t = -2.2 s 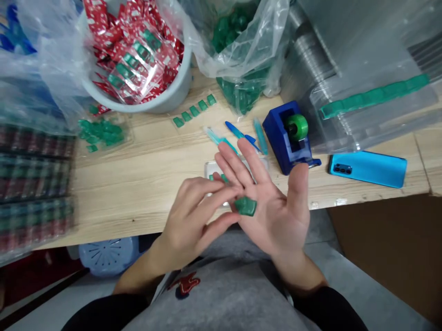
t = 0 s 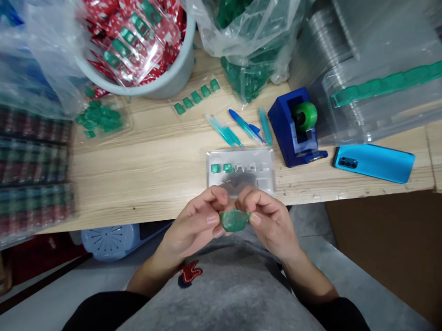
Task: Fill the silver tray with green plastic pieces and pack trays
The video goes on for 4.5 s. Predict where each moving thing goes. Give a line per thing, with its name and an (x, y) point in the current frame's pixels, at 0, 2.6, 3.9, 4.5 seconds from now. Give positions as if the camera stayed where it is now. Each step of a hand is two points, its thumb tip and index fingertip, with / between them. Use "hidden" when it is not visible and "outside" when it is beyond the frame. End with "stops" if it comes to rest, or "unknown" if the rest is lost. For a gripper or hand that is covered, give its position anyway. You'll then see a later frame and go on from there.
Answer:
green plastic piece: (234, 221) (242, 168) stops
green plastic piece: hidden hidden (212, 209) (227, 229)
left hand: (223, 215)/(226, 207) (95, 169)/(104, 163) (217, 214)/(220, 199) (226, 233)/(230, 221)

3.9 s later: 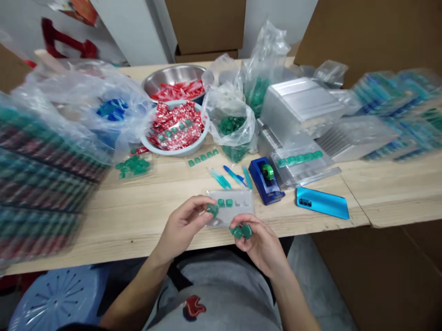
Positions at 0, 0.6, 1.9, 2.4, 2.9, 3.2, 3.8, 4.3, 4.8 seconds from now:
green plastic piece: (212, 211) (221, 232) (239, 211) (237, 203) stops
green plastic piece: (237, 233) (237, 228) (251, 213) (255, 204) (258, 196) (257, 196) (255, 201) (254, 208) (251, 196)
green plastic piece: (247, 231) (243, 233) (260, 215) (263, 210) (266, 206) (266, 208) (267, 214) (268, 221) (266, 212)
left hand: (215, 212)/(217, 205) (218, 234)/(221, 223) (237, 206)/(240, 201) (236, 200)/(238, 197) (242, 202)/(246, 197) (249, 203)/(254, 197) (242, 206)/(248, 204) (243, 215)/(248, 214) (244, 198)/(247, 199)
right hand: (245, 218)/(237, 218) (222, 232)/(224, 232) (247, 209)/(243, 208) (242, 202)/(240, 207) (262, 194)/(261, 197) (261, 194)/(259, 196) (253, 207)/(250, 195) (257, 213)/(253, 210) (257, 205)/(255, 206)

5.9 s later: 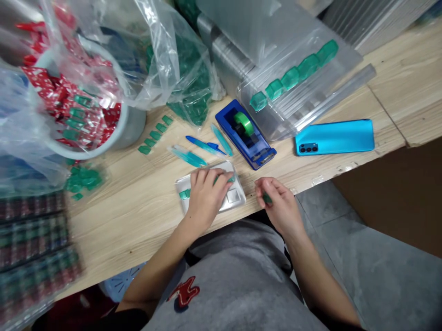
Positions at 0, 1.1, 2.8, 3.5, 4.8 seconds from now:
clear plastic blister tray: (211, 191) (211, 191) (259, 166) (301, 87) (301, 87)
green plastic piece: (206, 185) (206, 185) (247, 167) (304, 56) hidden
green plastic piece: (217, 182) (217, 182) (282, 161) (336, 30) hidden
green plastic piece: (231, 179) (224, 180) (324, 163) hidden hidden
green plastic piece: (267, 199) (259, 210) hidden (322, 200) (184, 220)
left hand: (231, 182)/(231, 174) (210, 209)/(211, 217) unknown
right hand: (261, 178)/(255, 186) (255, 201)/(254, 199) (320, 195)/(305, 176) (380, 112)/(295, 140) (185, 214)/(184, 216)

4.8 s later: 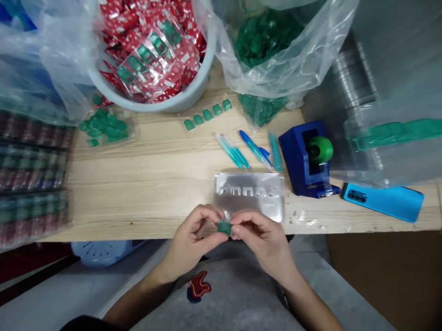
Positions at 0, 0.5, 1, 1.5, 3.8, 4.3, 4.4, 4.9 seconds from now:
green plastic piece: (224, 227) (222, 192) (223, 189) (224, 214) (225, 192) stops
left hand: (226, 231)/(221, 223) (225, 194)/(227, 188) (222, 194)/(225, 185) (216, 208)/(222, 206) (181, 185)/(190, 177) (176, 200)/(186, 191) (176, 202)/(186, 192) (173, 205)/(182, 195)
right hand: (231, 224)/(231, 226) (253, 203)/(249, 202) (255, 202)/(250, 201) (232, 216)/(221, 205) unknown

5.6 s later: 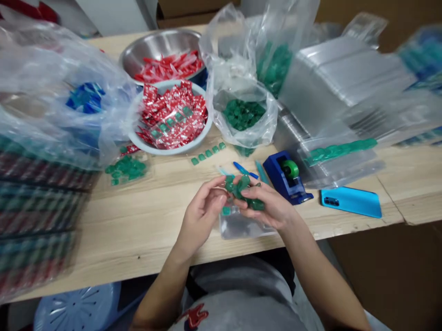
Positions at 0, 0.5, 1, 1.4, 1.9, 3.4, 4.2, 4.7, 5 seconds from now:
handful of green plastic pieces: (245, 192) (252, 202) (245, 205) (245, 213) (246, 219) (265, 232) (268, 221) stops
green plastic piece: hidden hidden hidden hidden (230, 219) (230, 216) (231, 211) (238, 209) (238, 209)
left hand: (224, 196)/(225, 181) (230, 200)/(231, 193) (226, 210)/(234, 199) (234, 222)/(241, 207) (234, 220)/(232, 216) (219, 222)/(225, 216) (230, 217)/(234, 208) (237, 214)/(244, 205) (237, 214)/(245, 205)
right hand: (242, 193)/(238, 183) (256, 203)/(247, 197) unknown

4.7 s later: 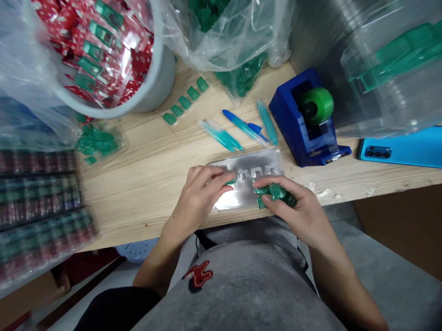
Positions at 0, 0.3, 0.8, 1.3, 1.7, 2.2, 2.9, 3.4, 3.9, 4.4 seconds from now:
handful of green plastic pieces: (274, 194) (273, 194) (268, 198) (274, 202) (269, 203) (275, 202) (294, 194) (293, 194) (288, 196) (284, 205)
green plastic piece: hidden hidden (249, 198) (249, 199) (251, 200) (249, 182) (247, 173) (246, 175) (251, 172) (251, 172)
green plastic piece: hidden hidden hidden hidden hidden hidden (277, 196) (276, 195) (258, 196) (255, 202)
left hand: (231, 186)/(239, 175) (232, 185)/(241, 174) (244, 204)/(251, 196) (243, 204)/(248, 194) (242, 204)/(247, 201) (245, 179)/(246, 181) (239, 178)/(249, 171) (244, 182)/(251, 176) (251, 196)/(264, 179) (249, 196)/(260, 194)
right hand: (260, 196)/(253, 189) (260, 195)/(253, 188) (245, 204)/(249, 189) (249, 205)/(249, 191) (248, 208)/(246, 196) (258, 198)/(251, 182) (282, 183)/(276, 179) (281, 182)/(275, 178) (273, 187)/(266, 181) (255, 208)/(261, 197)

